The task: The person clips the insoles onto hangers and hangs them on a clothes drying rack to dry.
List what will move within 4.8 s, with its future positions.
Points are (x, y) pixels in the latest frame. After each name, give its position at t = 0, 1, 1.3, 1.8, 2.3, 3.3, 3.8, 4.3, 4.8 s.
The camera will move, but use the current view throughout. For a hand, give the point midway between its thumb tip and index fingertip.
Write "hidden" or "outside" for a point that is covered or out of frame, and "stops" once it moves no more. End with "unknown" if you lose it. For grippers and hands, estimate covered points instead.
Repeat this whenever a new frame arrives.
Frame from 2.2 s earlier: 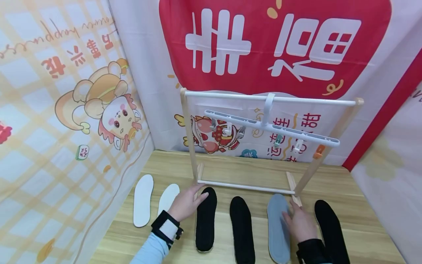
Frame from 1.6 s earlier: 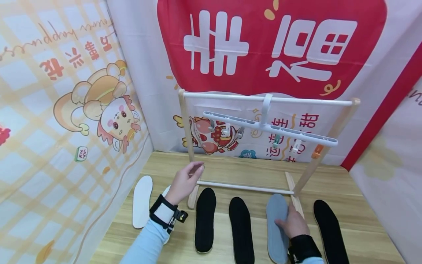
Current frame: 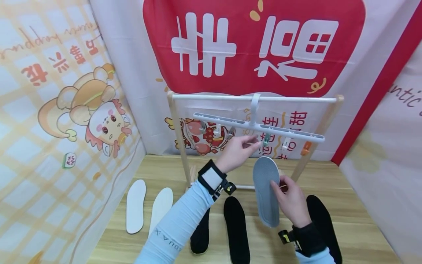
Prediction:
gray insole: (266, 191) (269, 190) (268, 190) (267, 189) (268, 187) (263, 171) (257, 168) stops
left hand: (257, 140) (269, 141) (268, 140) (267, 140) (267, 142) (261, 140) (257, 140) (241, 147) (213, 180)
right hand: (269, 181) (271, 179) (269, 180) (269, 178) (269, 174) (269, 173) (278, 180) (294, 190) (315, 203)

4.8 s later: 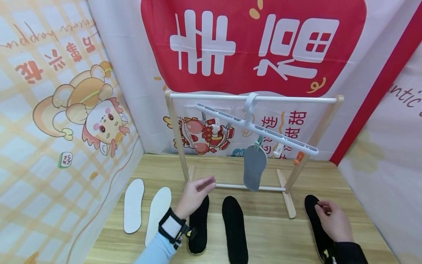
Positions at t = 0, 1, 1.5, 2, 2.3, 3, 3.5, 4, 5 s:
black insole: (317, 227) (316, 227) (317, 227) (315, 225) (314, 222) (301, 215) (291, 213) (287, 211) (283, 200)
left hand: (212, 180) (206, 221) (209, 225) (215, 223) (219, 218) (242, 180) (267, 155) (276, 147) (284, 146)
right hand: (313, 203) (314, 214) (319, 213) (318, 211) (318, 207) (304, 206) (294, 204) (290, 201) (286, 191)

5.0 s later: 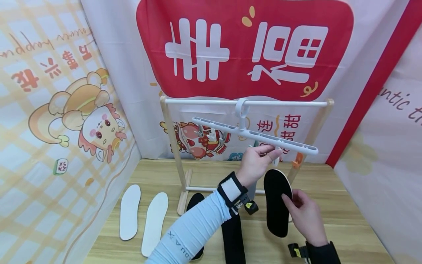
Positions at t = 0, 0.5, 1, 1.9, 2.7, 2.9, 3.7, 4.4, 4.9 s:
black insole: (278, 202) (278, 197) (277, 196) (275, 192) (268, 188) (263, 188) (256, 154) stops
pale gray clip hanger: (251, 134) (250, 134) (251, 136) (248, 133) (246, 133) (235, 131) stops
left hand: (278, 149) (277, 150) (279, 151) (272, 153) (262, 159) (258, 161) (202, 193) (182, 210) (186, 207)
right hand: (281, 193) (282, 189) (282, 187) (279, 185) (276, 190) (277, 194) (281, 214) (271, 222) (265, 223)

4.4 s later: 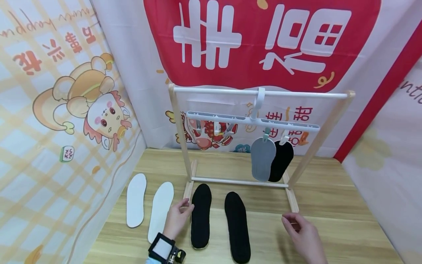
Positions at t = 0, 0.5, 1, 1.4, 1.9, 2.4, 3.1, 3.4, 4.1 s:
black insole: (201, 216) (201, 216) (204, 215) (205, 215) (208, 203) (202, 191) (199, 188) (197, 186) (197, 184)
pale gray clip hanger: (254, 122) (254, 122) (254, 122) (254, 122) (254, 122) (254, 122) (254, 122) (244, 124) (244, 124)
left hand: (188, 202) (191, 199) (195, 199) (197, 195) (198, 190) (193, 185) (192, 181) (190, 178) (190, 176)
right hand: (279, 216) (272, 218) (268, 215) (267, 208) (258, 188) (233, 174) (205, 154) (201, 146) (195, 146)

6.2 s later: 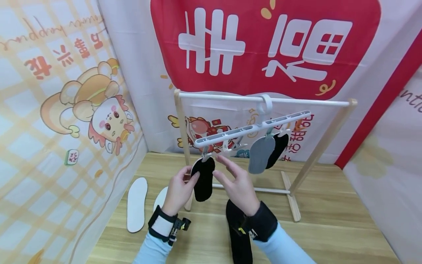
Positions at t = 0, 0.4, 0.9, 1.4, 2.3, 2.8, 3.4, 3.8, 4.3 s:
black insole: (203, 179) (206, 174) (212, 165) stops
black insole: (239, 238) (239, 238) (239, 238) (239, 238) (239, 238) (239, 238) (237, 230) (243, 227) (249, 214)
left hand: (195, 170) (196, 169) (191, 170) (185, 190) (202, 223) (209, 230) (213, 229) (211, 205) (213, 159)
right hand: (213, 163) (232, 179) (249, 192) (252, 205) (250, 220) (241, 219) (235, 211) (243, 207) (248, 199)

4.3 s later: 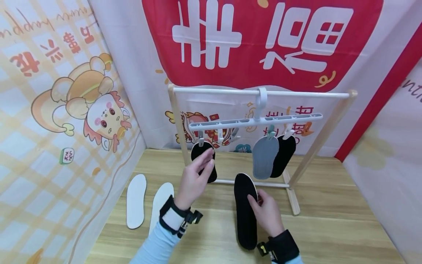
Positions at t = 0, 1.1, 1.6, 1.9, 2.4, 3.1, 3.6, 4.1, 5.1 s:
black insole: (246, 211) (239, 197) (236, 186) (234, 183) (232, 180) (227, 180) (226, 178) (226, 174) (224, 159)
left hand: (210, 155) (220, 131) (219, 132) (218, 132) (219, 132) (219, 132) (219, 133) (218, 135) (191, 158)
right hand: (247, 195) (239, 185) (237, 175) (236, 172) (233, 168) (229, 168) (227, 167) (228, 165) (233, 163)

